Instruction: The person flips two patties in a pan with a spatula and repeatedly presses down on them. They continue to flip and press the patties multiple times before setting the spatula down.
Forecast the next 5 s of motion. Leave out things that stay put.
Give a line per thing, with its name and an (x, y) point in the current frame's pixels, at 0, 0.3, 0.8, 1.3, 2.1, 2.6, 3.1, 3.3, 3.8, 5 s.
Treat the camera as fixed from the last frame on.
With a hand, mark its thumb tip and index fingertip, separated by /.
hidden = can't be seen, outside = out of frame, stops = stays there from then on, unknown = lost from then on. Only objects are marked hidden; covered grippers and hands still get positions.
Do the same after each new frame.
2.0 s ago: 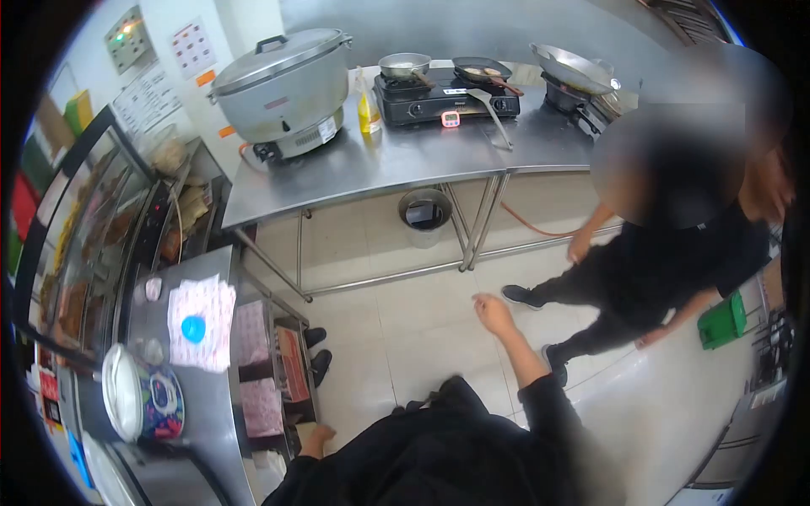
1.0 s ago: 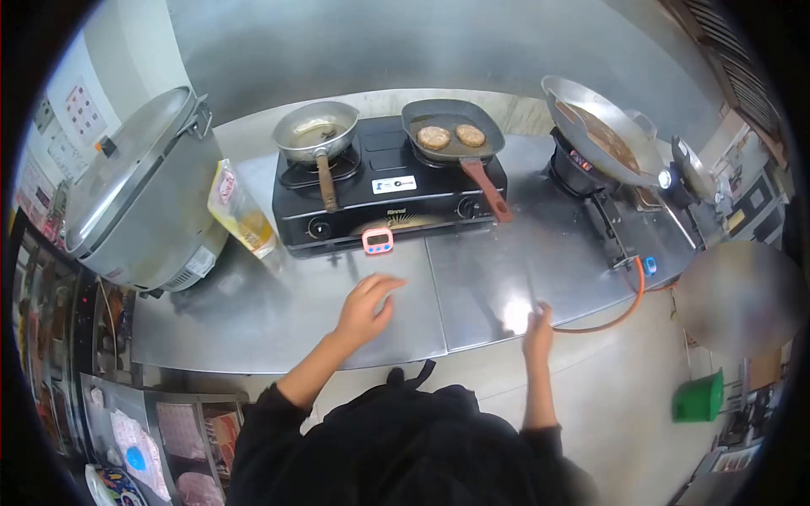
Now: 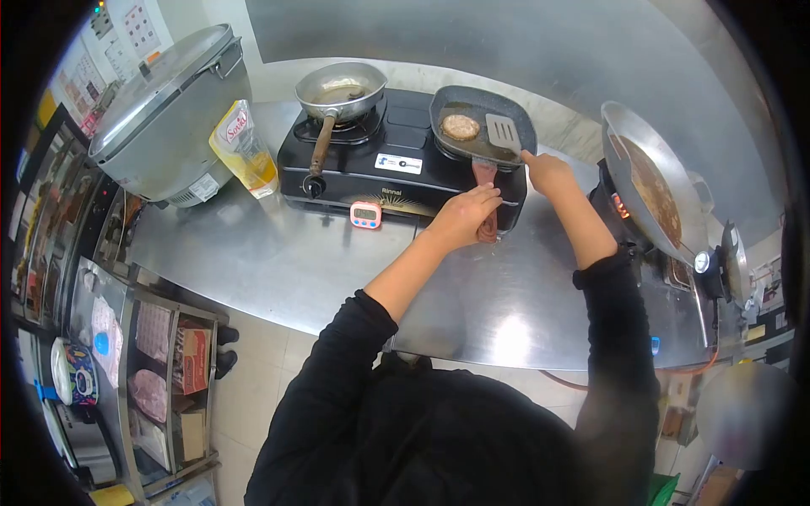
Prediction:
grey slotted spatula: (516, 148) (510, 146) (505, 146) (507, 138) (501, 136) (504, 133) (503, 132) (500, 135) (501, 128) (458, 138)
right hand: (538, 170)/(527, 158) (532, 169)/(521, 155) (534, 173)/(523, 156) (540, 159)/(525, 140) (528, 162)/(520, 147) (536, 150)/(524, 136) (526, 149)/(520, 137) (523, 157)/(517, 144) (529, 148)/(519, 132) (494, 167)/(482, 145)

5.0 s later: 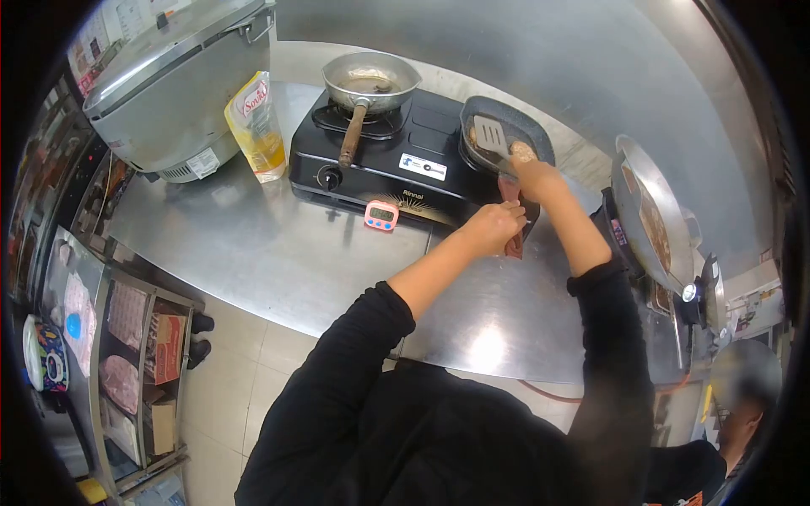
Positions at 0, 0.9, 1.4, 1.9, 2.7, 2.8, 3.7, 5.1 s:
grey slotted spatula: (505, 154) (501, 145) (500, 137) (498, 135) (499, 132) (497, 137) (495, 139) (563, 218)
left hand: (508, 239)/(521, 222) (508, 238)/(522, 220) (506, 238)/(520, 220) (507, 238)/(521, 220) (508, 240)/(523, 219) (508, 241)/(523, 219) (511, 237)/(521, 222) (389, 341)/(382, 301)
right hand: (524, 186)/(515, 163) (514, 160)/(509, 152) (516, 151)/(510, 139) (511, 151)/(508, 141) (513, 150)/(508, 133) (504, 153)/(501, 142) (506, 161)/(502, 149) (565, 230)/(553, 224)

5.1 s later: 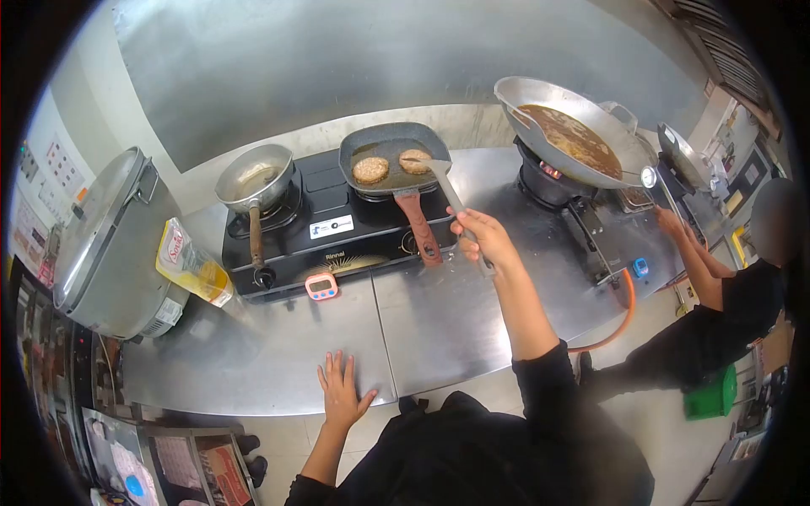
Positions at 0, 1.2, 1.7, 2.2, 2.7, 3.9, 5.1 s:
grey slotted spatula: (454, 202) (604, 372) (613, 416) (591, 406) (457, 198) (380, 176) (410, 159)
left hand: (375, 389)/(350, 359) (369, 389)/(360, 378) (363, 387)/(357, 377) (364, 388)/(357, 380) (358, 389)/(349, 376) (424, 248)/(425, 224) (433, 247)/(434, 221)
right hand: (461, 212)/(450, 213) (607, 397)/(590, 384) (613, 438)/(600, 434) (597, 432)/(585, 410) (485, 248)/(476, 214) (400, 182)/(399, 173) (426, 186)/(434, 177)

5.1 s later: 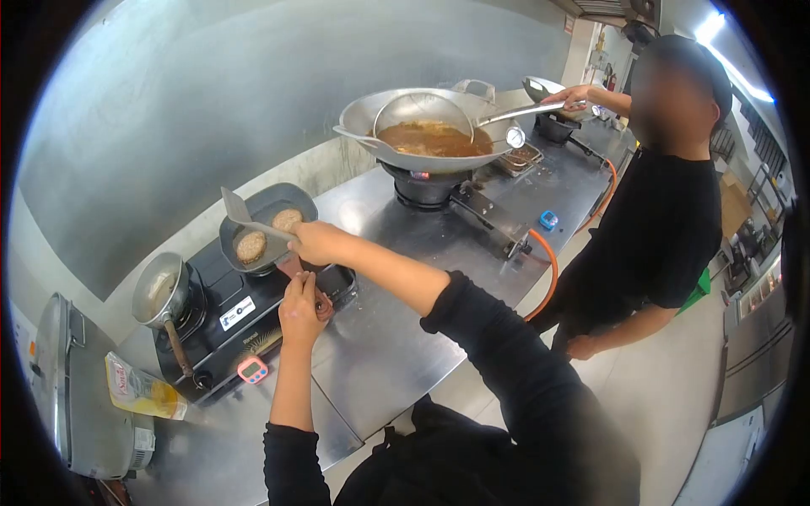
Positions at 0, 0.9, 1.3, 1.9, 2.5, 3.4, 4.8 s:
grey slotted spatula: (268, 229) (301, 232) (276, 201) (294, 223) (297, 225) (288, 220) (301, 214)
left hand: (321, 300)/(311, 276) (324, 296)/(316, 273) (320, 299)/(311, 281) (309, 293)/(305, 287) (309, 293)/(305, 285) (311, 295)/(305, 284) (315, 330)/(286, 319)
right hand: (290, 248)/(296, 235) (325, 252)/(329, 247) (298, 224)/(303, 206) (310, 221)/(317, 217) (319, 225)/(320, 222) (306, 215)/(311, 212) (323, 202)/(316, 200)

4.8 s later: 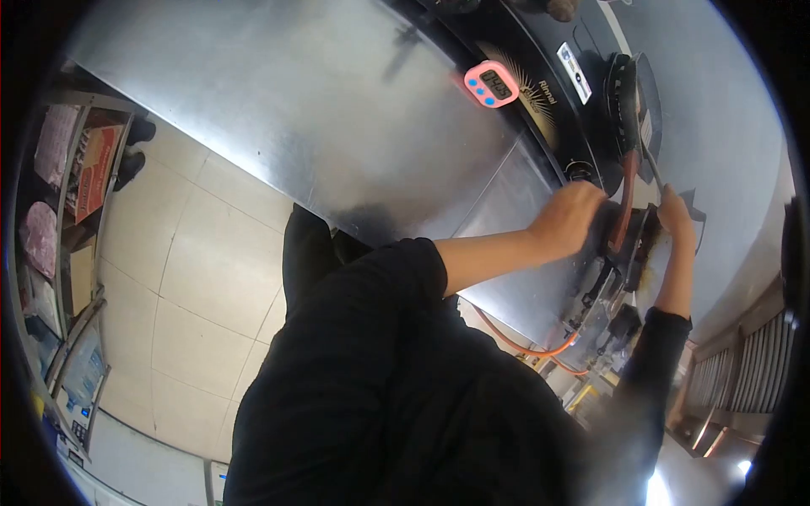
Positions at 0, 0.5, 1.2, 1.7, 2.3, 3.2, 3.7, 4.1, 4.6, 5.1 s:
black stove knob: (580, 175) (596, 189) (597, 180) stops
left hand: (588, 223)/(604, 188) (588, 206)/(597, 166) (609, 241)/(637, 226) stops
right hand: (665, 205)/(665, 192) (666, 205)/(665, 196) (655, 196)/(653, 189) (656, 195)/(652, 193) (668, 186)/(663, 185) (665, 181)/(661, 178) (657, 180)/(654, 178) (660, 175)/(655, 171) (654, 187)/(651, 185) (660, 203)/(657, 200)

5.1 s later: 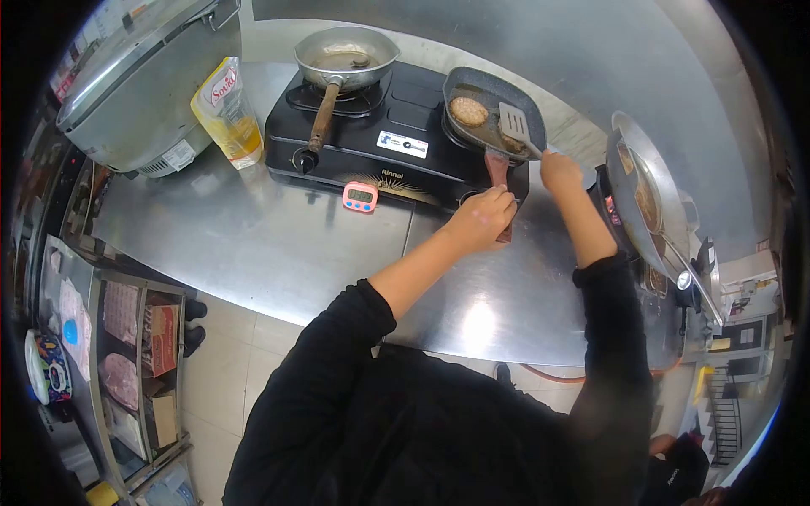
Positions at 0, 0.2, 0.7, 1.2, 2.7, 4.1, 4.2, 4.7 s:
grey slotted spatula: (530, 145) (530, 151) (486, 129) (481, 123) (485, 101) (484, 120) (482, 120) (489, 122)
right hand: (549, 163)/(551, 163) (549, 170)/(551, 168) (502, 152)/(505, 145) (498, 143)/(500, 137) (502, 115)/(504, 113) (499, 136)/(505, 131) (498, 138)/(504, 132) (517, 136)/(518, 131)

